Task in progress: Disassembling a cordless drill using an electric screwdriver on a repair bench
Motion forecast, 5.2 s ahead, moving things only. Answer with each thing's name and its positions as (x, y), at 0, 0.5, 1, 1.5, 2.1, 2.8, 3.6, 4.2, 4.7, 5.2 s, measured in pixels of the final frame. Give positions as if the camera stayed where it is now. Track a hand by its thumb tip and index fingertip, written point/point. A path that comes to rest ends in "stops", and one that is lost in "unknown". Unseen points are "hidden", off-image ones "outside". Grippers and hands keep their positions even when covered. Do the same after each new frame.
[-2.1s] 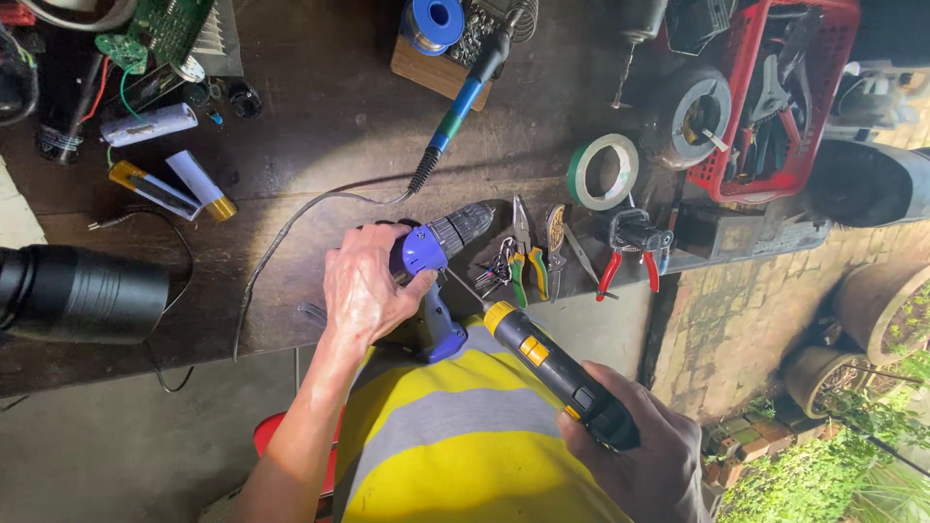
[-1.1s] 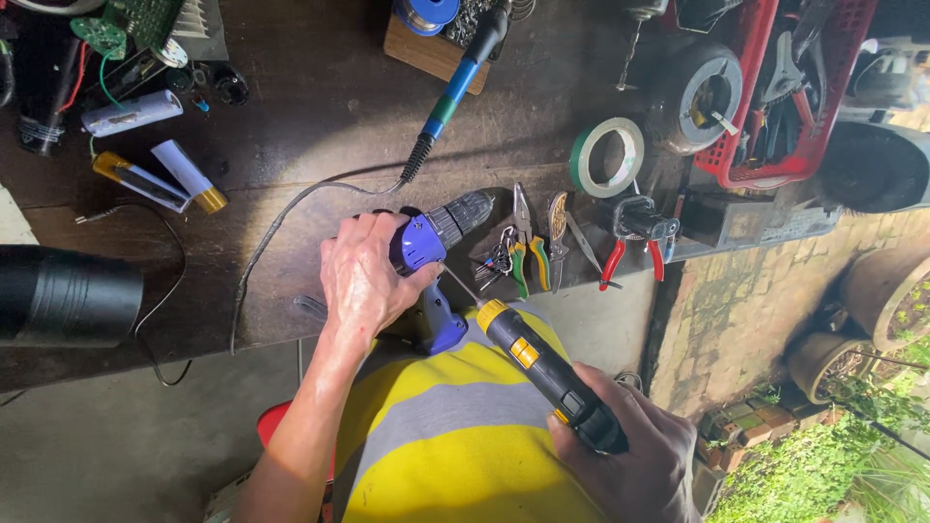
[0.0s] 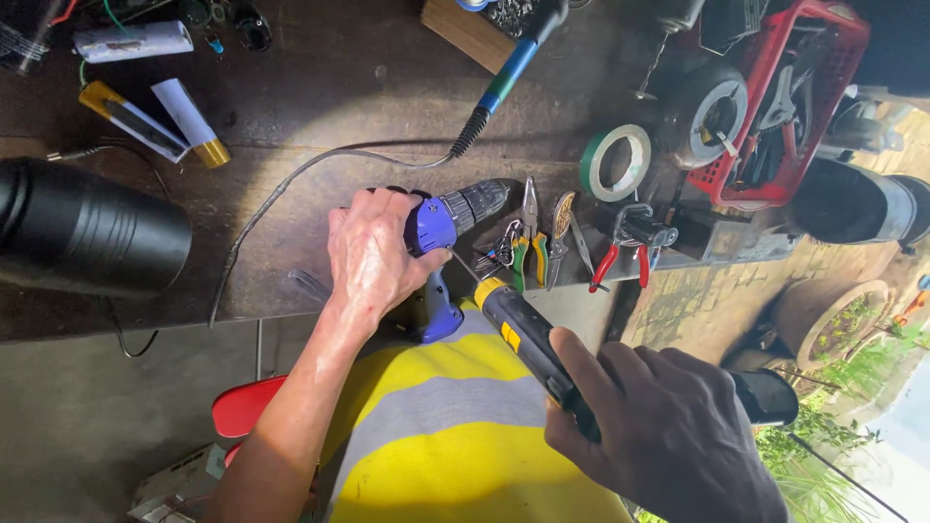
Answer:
black and yellow electric screwdriver: (533, 341) (526, 336) (524, 335) (523, 333) (522, 331) (524, 327) (519, 330) (552, 375) (533, 356) (556, 336)
left hand: (442, 256)/(419, 206) (447, 260)/(414, 206) (444, 262)/(414, 209) (444, 261)/(414, 209) (443, 260)/(411, 209) (442, 260)/(412, 209) (441, 258)/(413, 205) (389, 265)/(392, 232) (470, 311)/(492, 307) (442, 240)/(431, 204)
right hand: (555, 397)/(560, 334) (546, 394)/(557, 326) (546, 388)/(553, 325) (539, 391)/(551, 328) (538, 385)/(552, 325) (540, 383)/(555, 321) (534, 383)/(547, 321) (552, 417)/(582, 371) (537, 402)/(558, 357) (562, 387)/(590, 340)

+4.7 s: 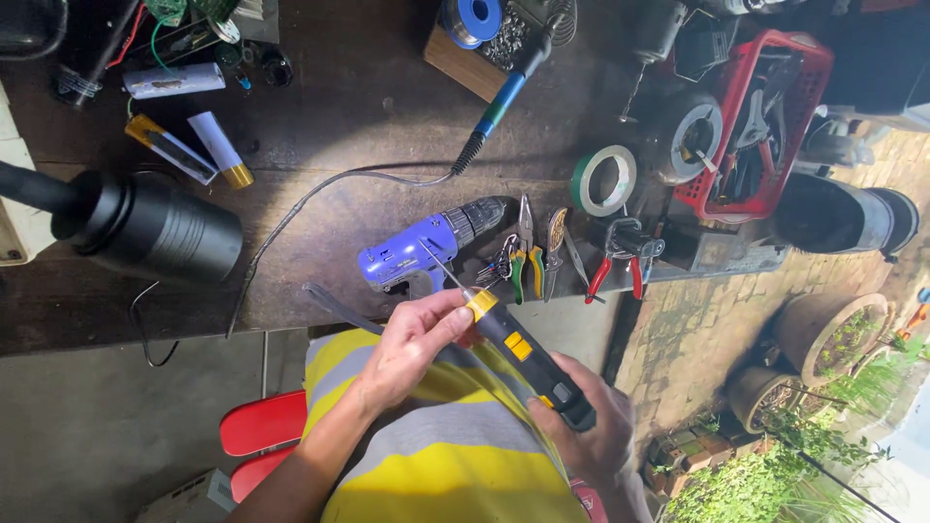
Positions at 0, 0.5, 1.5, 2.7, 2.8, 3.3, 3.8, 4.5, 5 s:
black and yellow electric screwdriver: (530, 359) (551, 337) (512, 298) (503, 290) (504, 290) (499, 291) (498, 289) (523, 357) (489, 391)
left hand: (470, 314)/(490, 312) (444, 252)/(433, 220) (445, 265)/(418, 224) (445, 265)/(418, 232) (444, 265)/(416, 232) (444, 264)/(417, 234) (445, 265)/(416, 236) (408, 309)/(375, 252) (401, 280)/(389, 233)
right hand: (535, 402)/(554, 359) (558, 385)/(582, 340) (523, 345)/(532, 281) (517, 338)/(525, 274) (516, 337)/(526, 273) (512, 339)/(522, 278) (511, 338)/(520, 273) (535, 411)/(553, 350) (496, 435)/(510, 388)

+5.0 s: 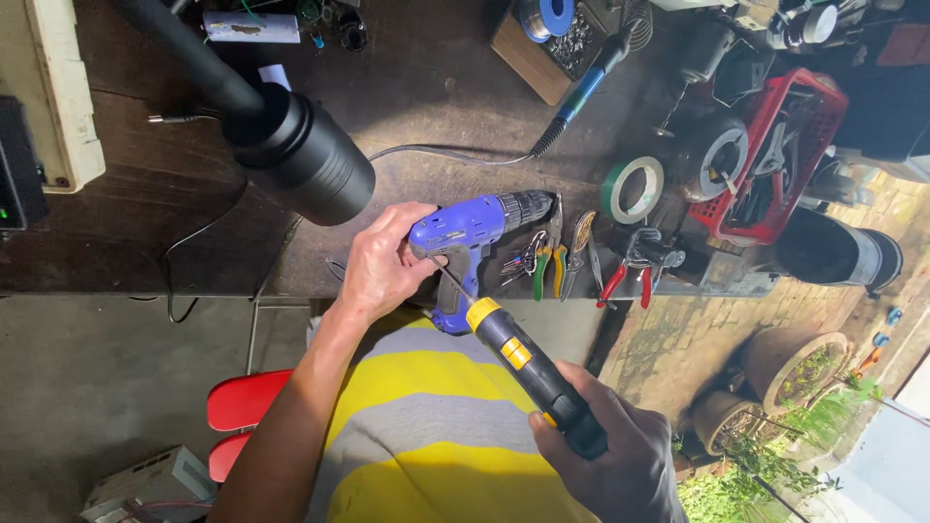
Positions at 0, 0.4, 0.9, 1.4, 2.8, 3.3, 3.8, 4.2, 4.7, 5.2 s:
black and yellow electric screwdriver: (533, 373) (533, 370) (516, 371) (517, 374) (514, 359) (498, 343) (496, 342) stops
left hand: (439, 261)/(435, 212) (436, 262)/(435, 213) (437, 261)/(435, 214) (435, 262)/(434, 214) (434, 262)/(436, 215) (417, 261)/(429, 207) stops
right hand: (539, 416)/(555, 372) (540, 414)/(553, 369) (528, 413)/(541, 372) (526, 417)/(542, 379) (528, 402)/(537, 356) (509, 393)/(523, 334) (505, 388)/(518, 333) (499, 388)/(512, 335) stops

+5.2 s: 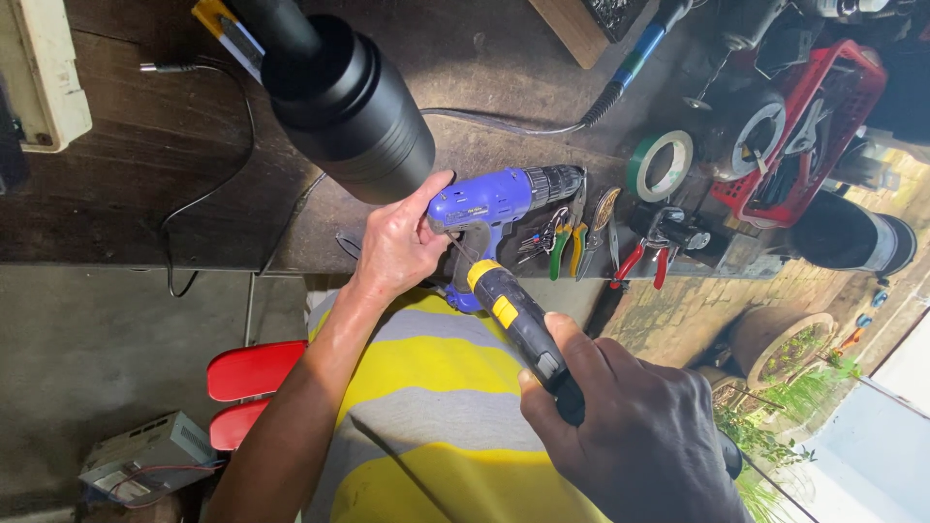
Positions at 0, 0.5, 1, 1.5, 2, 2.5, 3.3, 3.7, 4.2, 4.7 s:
black and yellow electric screwdriver: (526, 327) (525, 326) (536, 331) (566, 332) (564, 325) (551, 319) (525, 291) (517, 296) (527, 288) (515, 294)
left hand: (432, 236)/(449, 177) (432, 235)/(448, 176) (444, 236)/(455, 192) (456, 240)/(457, 187) (457, 240)/(459, 190) (458, 239)/(457, 189) (455, 238)/(451, 183) (457, 238)/(453, 189) (468, 227)/(457, 188) (463, 229)/(462, 192)
right hand: (535, 373)/(554, 319) (532, 372)/(552, 317) (551, 389)/(562, 324) (575, 384)/(604, 331) (569, 371)/(586, 333) (564, 369)/(576, 322) (539, 350)/(557, 283) (532, 354)/(550, 287) (542, 349)/(560, 276) (531, 350)/(550, 288)

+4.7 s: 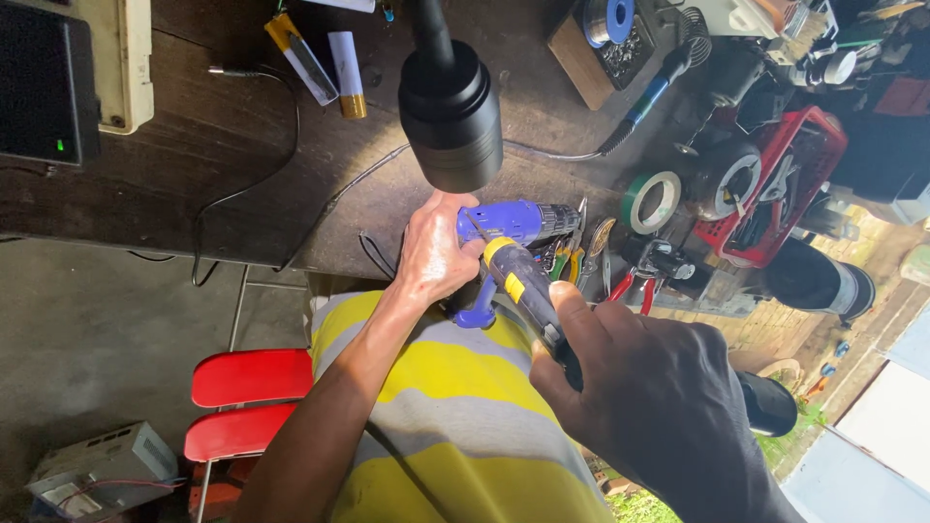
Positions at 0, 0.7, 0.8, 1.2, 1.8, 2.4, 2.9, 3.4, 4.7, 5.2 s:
black and yellow electric screwdriver: (532, 298) (541, 294) (539, 296) (609, 383) (567, 411) (555, 406) (565, 388) (564, 377) stops
left hand: (475, 243)/(476, 209) (473, 244)/(473, 212) (471, 246)/(473, 212) (483, 235)/(484, 198) (486, 287)/(461, 248) (480, 287)/(461, 250) (480, 286)/(460, 251) (470, 291)/(454, 248) (479, 286)/(454, 249) (472, 289)/(454, 251)
right hand: (544, 349)/(563, 295) (553, 347)/(571, 290) (554, 346)/(570, 293) (610, 431)/(645, 384) (563, 451)/(591, 415) (552, 446)/(579, 411) (566, 428)/(586, 388) (565, 420)/(587, 378) (559, 416)/(579, 372) (559, 414)/(580, 370)

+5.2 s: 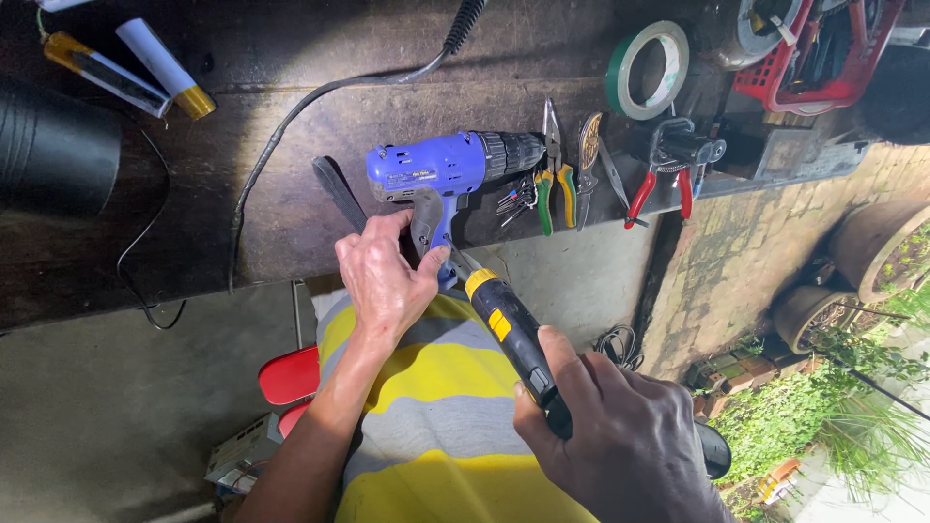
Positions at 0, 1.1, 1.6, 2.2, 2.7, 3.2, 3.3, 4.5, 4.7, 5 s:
black and yellow electric screwdriver: (517, 338) (516, 335) (522, 346) (519, 374) (515, 375) (521, 372) (521, 373) (499, 347) (488, 351) (491, 349)
right hand: (527, 386)/(542, 330) (526, 383)/(542, 328) (534, 401)/(545, 345) (524, 420)/(546, 371) (518, 418)/(540, 372) (526, 416)/(550, 367) (524, 416)/(550, 367) (513, 398)/(524, 339) (497, 398)/(515, 344) (502, 396)/(518, 340)

